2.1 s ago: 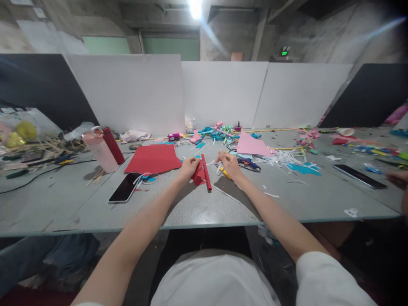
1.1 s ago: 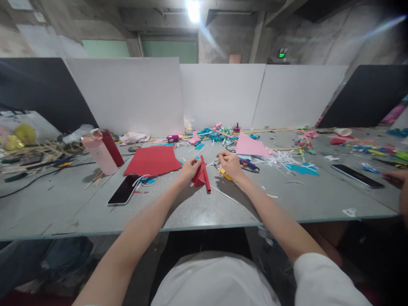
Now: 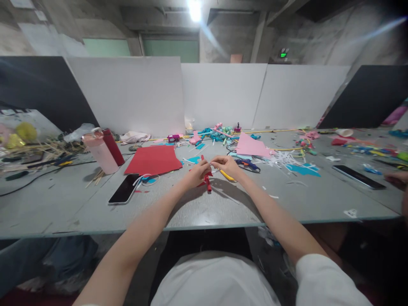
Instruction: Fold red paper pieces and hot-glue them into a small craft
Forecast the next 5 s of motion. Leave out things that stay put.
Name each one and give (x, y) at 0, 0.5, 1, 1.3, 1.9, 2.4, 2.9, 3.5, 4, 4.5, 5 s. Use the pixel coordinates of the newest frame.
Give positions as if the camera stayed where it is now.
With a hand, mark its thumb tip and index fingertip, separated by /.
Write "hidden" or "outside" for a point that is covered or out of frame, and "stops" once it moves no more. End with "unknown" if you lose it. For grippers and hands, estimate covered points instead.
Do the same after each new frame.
small folded red paper strip: (208, 173) (208, 173) (208, 171) (207, 169) (205, 169) (209, 168) (210, 166) (212, 165) (213, 163) (212, 164) (207, 166)
left hand: (210, 171)/(210, 175) (208, 169)/(211, 173) (210, 170)/(213, 173) (206, 164)/(208, 167) (208, 162)/(208, 164) (209, 166)/(207, 171) (208, 160)/(204, 170) (210, 163)/(207, 165) stops
right hand: (210, 164)/(211, 166) (210, 164)/(207, 165) (210, 164)/(204, 162) (212, 161)/(208, 160) (208, 162)/(209, 168) (210, 163)/(210, 165) (214, 156)/(211, 162) (218, 153)/(214, 157) (221, 151)/(217, 156) (220, 155)/(218, 154) (210, 163)/(207, 163)

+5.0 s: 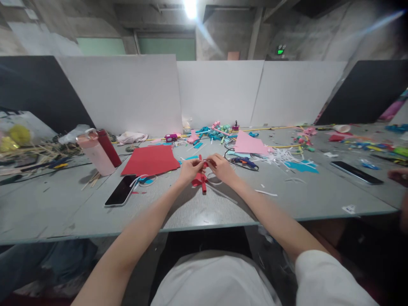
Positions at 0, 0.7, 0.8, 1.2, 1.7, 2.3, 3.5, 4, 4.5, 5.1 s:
left hand: (207, 161)/(205, 164) (207, 162)/(206, 164) (206, 163)/(206, 165) (205, 164)/(205, 166) (205, 164)/(205, 166) (205, 163)/(204, 166) (206, 162)/(202, 166) (206, 162)/(203, 166) (210, 168)/(207, 167) (208, 169)/(207, 170)
right hand: (208, 162)/(205, 162) (206, 163)/(203, 164) (206, 164)/(203, 164) (206, 165)/(202, 164) (206, 165)/(204, 165) (212, 161)/(211, 162) (212, 172)/(208, 159) (211, 172)/(208, 166) (207, 172)/(203, 165) (206, 172)/(203, 166)

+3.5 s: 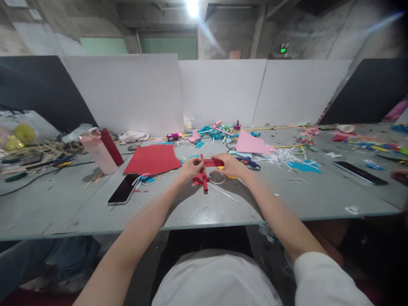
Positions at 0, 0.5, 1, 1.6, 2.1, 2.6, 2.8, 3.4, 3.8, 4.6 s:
left hand: (207, 161)/(204, 165) (207, 161)/(204, 166) (212, 168)/(209, 166) (209, 168)/(209, 169) (211, 169)/(208, 163) (211, 165)/(209, 163) (210, 164)/(208, 163) (209, 164)/(208, 163) (209, 162)/(208, 162) (207, 161)/(207, 161)
right hand: (214, 172)/(210, 158) (213, 171)/(209, 165) (208, 171)/(204, 164) (207, 171)/(205, 165) (212, 171)/(208, 165) (211, 165)/(210, 163) (211, 164)/(210, 162) (211, 163)/(210, 162) (211, 162)/(210, 161) (212, 160)/(210, 158)

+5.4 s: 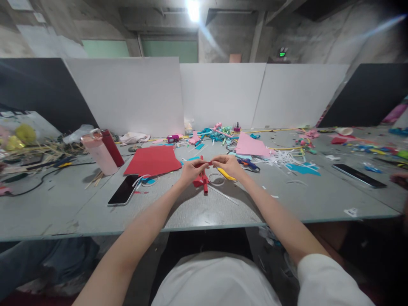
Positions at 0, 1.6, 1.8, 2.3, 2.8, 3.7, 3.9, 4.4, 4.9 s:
right hand: (212, 163)/(210, 163) (213, 171)/(210, 171) (210, 173)/(208, 173) (210, 172)/(207, 171) (213, 170)/(210, 171) (216, 168)/(212, 171) (216, 169)/(213, 171) (213, 165)/(215, 168) (210, 183)/(215, 183)

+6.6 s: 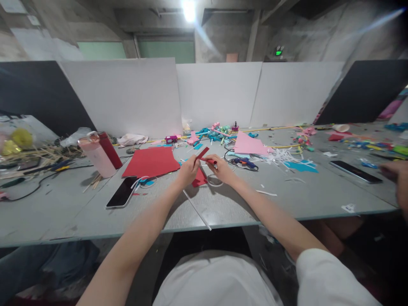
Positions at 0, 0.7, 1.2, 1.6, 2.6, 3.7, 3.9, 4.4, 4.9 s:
small folded red paper strip: hidden (207, 160) (203, 160) (203, 160) (202, 165) (204, 165) (204, 164) (202, 163) (199, 163)
long red paper tube: (210, 162) (193, 160) (187, 161) (185, 160) (181, 161) stops

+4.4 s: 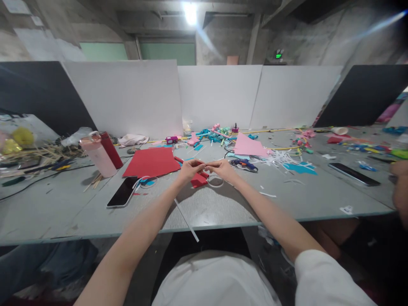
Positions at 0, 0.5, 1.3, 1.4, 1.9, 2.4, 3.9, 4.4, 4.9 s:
dark blue hot glue gun: (244, 165) (244, 165) (241, 161) (243, 158) (263, 140) (232, 144) (219, 153) stops
right hand: (206, 168)/(203, 168) (205, 166)/(203, 167) (240, 165)/(244, 163) (240, 163)/(243, 161) (261, 151)/(268, 146) (228, 151)/(236, 148) (223, 157)/(224, 152) stops

